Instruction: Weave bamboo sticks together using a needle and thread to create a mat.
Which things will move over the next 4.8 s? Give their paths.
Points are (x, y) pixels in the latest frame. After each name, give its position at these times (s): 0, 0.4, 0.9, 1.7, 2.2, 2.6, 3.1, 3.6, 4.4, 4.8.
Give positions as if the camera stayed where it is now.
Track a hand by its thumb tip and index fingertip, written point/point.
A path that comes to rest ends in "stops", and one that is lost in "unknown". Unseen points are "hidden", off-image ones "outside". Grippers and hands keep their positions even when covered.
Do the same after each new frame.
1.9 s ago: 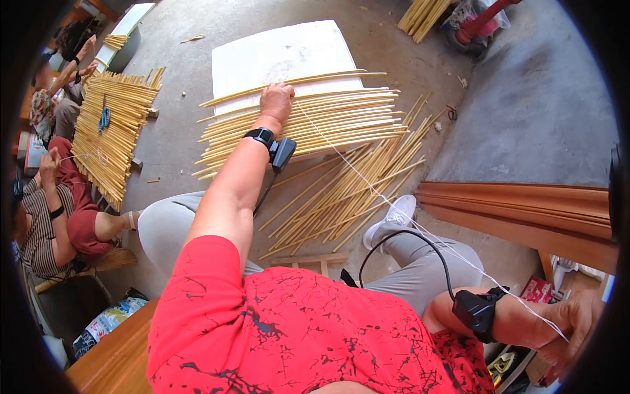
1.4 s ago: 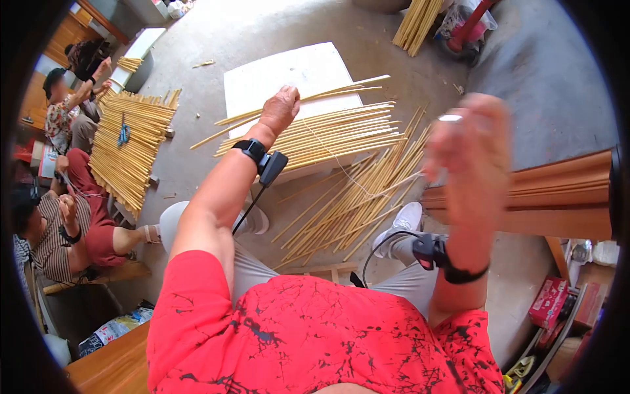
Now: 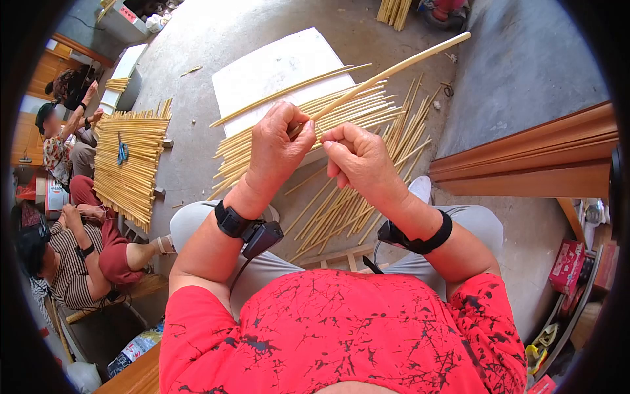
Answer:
bamboo stick: (313, 118) (312, 118) (311, 120) (315, 114) (318, 111) (319, 113) (309, 118) (317, 130) (291, 127) (278, 96)
needle with white thread: (319, 141) (320, 138) (322, 140) (331, 151) (332, 150) (336, 143) (340, 142) (337, 141) (315, 159) (458, 123)
left hand: (305, 121)/(300, 121) (306, 121)/(300, 120) (310, 124)/(305, 124) (316, 124)/(312, 124) (321, 123)/(320, 117) (326, 127)/(326, 120) (324, 128)/(324, 122) (336, 137)/(333, 132) (318, 122)/(316, 122) (291, 90)/(290, 90)
right hand: (330, 141)/(324, 145) (328, 141)/(325, 146) (327, 143)/(324, 147) (332, 134)/(330, 143) (335, 122)/(329, 127) (341, 115)/(336, 121) (338, 122)/(337, 124) (342, 130)/(345, 124) (425, 72)/(421, 69) unknown

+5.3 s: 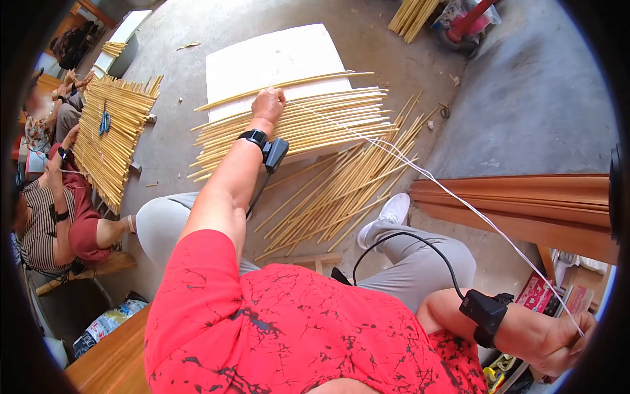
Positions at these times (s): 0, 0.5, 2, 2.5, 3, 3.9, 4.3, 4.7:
bamboo stick: (282, 86) (282, 86) (280, 90) (276, 95) (274, 154) (283, 153) (285, 154) (282, 164)
needle with white thread: (438, 183) (441, 184) (416, 194) (357, 207) (310, 162) (300, 164) stops
left hand: (281, 99)/(283, 99) (280, 98)/(282, 100) (278, 90)/(276, 88) (274, 87)/(267, 87) (288, 128)/(282, 130) (287, 132)/(283, 135) (288, 133)/(283, 135) (286, 137)/(282, 140)

